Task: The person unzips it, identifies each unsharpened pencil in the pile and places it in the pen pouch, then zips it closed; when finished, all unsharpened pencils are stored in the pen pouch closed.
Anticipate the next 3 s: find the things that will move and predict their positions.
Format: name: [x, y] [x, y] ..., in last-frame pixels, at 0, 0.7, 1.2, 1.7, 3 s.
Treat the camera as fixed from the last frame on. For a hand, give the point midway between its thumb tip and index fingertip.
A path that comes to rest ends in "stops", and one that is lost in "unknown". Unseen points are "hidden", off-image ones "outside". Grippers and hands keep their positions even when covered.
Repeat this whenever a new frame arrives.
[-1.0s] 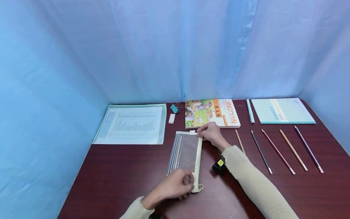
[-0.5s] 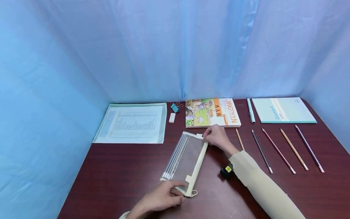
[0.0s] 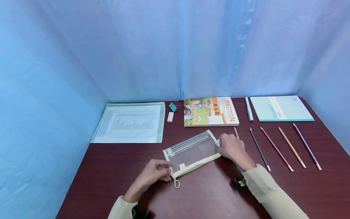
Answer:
transparent mesh pen pouch with cream zipper: [192, 153] [196, 142] stops
left hand: [175, 167] [174, 147] stops
right hand: [225, 146] [226, 145] [213, 146] [173, 165] [193, 154]

